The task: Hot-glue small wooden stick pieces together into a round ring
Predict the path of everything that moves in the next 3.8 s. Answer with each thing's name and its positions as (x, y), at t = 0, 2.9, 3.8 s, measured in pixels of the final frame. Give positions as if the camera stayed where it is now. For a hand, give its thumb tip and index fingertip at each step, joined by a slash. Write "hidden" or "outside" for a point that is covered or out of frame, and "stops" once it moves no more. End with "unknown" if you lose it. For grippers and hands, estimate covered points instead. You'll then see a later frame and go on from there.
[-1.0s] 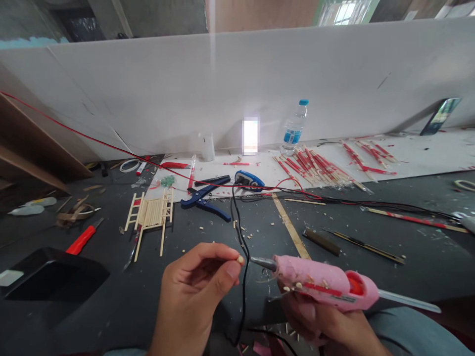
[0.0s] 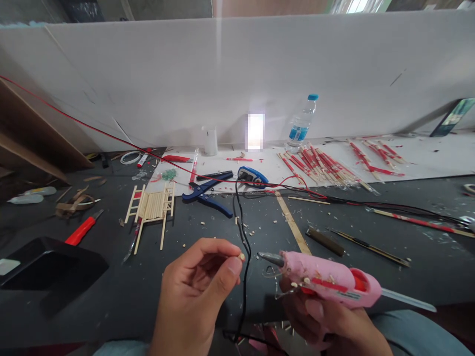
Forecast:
pink hot glue gun: (327, 278) (285, 253) (317, 269)
right hand: (309, 304)/(316, 330) (283, 288)/(249, 269) (303, 295)/(291, 310)

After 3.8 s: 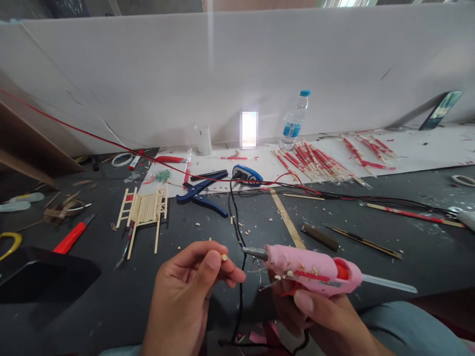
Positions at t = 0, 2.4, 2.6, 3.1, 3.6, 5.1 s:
pink hot glue gun: (310, 269) (309, 269) (303, 255) (327, 267) (321, 274) hidden
small wooden stick piece: (224, 258) (230, 254) (214, 238) hidden hidden (195, 291)
left hand: (231, 247)/(226, 251) (227, 251)/(227, 252) (217, 235)/(214, 238) (197, 228)/(199, 221) unknown
right hand: (295, 297)/(285, 311) (284, 283)/(291, 307) (281, 271)/(277, 278) (302, 287)/(303, 291) (310, 304)/(292, 284) unknown

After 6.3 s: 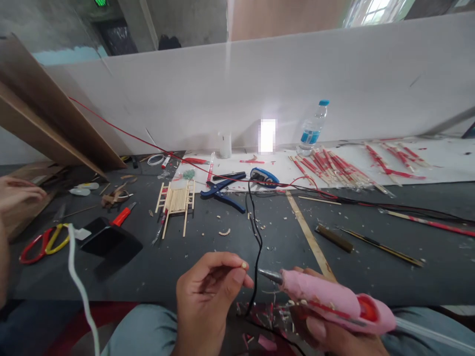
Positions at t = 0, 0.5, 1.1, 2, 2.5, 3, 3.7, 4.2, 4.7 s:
pink hot glue gun: (334, 300) (330, 300) (331, 300) (333, 300) (332, 298) (329, 298) (330, 298) (323, 286) (288, 252)
small wooden stick piece: (244, 265) (252, 274) (254, 276) (255, 276) (256, 276) (255, 276) (255, 276) (250, 275) (217, 247)
left hand: (246, 264)/(243, 267) (253, 276)/(254, 275) (254, 280)/(256, 278) (254, 277)/(256, 275) (255, 277)/(259, 277) (253, 275)/(257, 276) (251, 270)/(255, 281) (245, 267)/(249, 279) (213, 245)/(211, 244)
right hand: (308, 315)/(298, 319) (304, 306)/(313, 329) (304, 305)/(319, 328) (310, 308)/(313, 336) (306, 307)/(314, 335) (304, 308)/(316, 338) (303, 304)/(311, 329) (291, 290)/(297, 304) (300, 269)/(291, 254)

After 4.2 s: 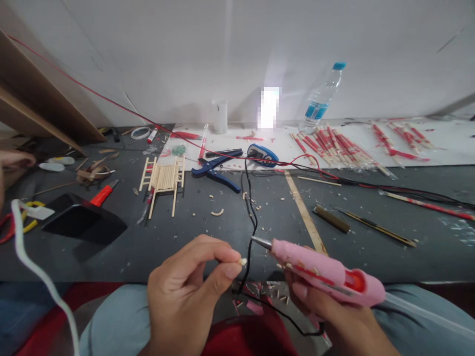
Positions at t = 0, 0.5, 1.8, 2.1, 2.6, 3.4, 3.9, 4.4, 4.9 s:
pink hot glue gun: (327, 273) (283, 234) (265, 227) stops
small wooden stick piece: (243, 262) (204, 230) (183, 221) (216, 230) (233, 235) (236, 235) stops
curved arc of glued wooden pieces: (217, 214) (217, 214) hidden (250, 227) (244, 227) (242, 230) stops
left hand: (237, 253)/(241, 268) (198, 227)/(196, 227) (180, 218)/(179, 218) (214, 226)/(215, 228) (234, 230)/(233, 235) (236, 231)/(236, 235) (236, 234)/(239, 235) stops
right hand: (288, 276)/(292, 288) (293, 250)/(285, 235) (230, 219)/(228, 221) (249, 232)/(246, 216) (243, 235)/(246, 230) (238, 238)/(244, 230) stops

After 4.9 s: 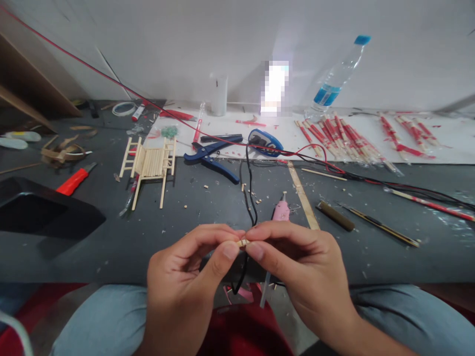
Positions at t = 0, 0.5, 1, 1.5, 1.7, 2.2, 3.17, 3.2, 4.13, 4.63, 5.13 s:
small wooden stick piece: (240, 243) (237, 238) (240, 240) (240, 244) (241, 244) (242, 244) (242, 240) (244, 238) (254, 249) (264, 252) (270, 250)
curved arc of glued wooden pieces: (246, 243) (247, 242) (251, 242) (248, 244) (249, 244) (249, 243) (262, 238) (263, 236) (275, 240) (284, 241) (290, 239)
left hand: (235, 241)/(243, 245) (232, 229)/(237, 237) (240, 242)/(244, 242) (240, 244)/(243, 247) (241, 246)/(245, 249) (240, 243)/(243, 247) (222, 233)/(230, 231) (216, 230)/(225, 225) unknown
right hand: (241, 245)/(248, 237) (240, 244)/(247, 236) (244, 243)/(251, 239) (244, 248)/(249, 245) (244, 248)/(250, 247) (244, 244)/(249, 243) (253, 243)/(253, 244) (253, 242)/(255, 242) (260, 250)/(265, 252) (269, 253)/(273, 253) (275, 247)/(277, 251)

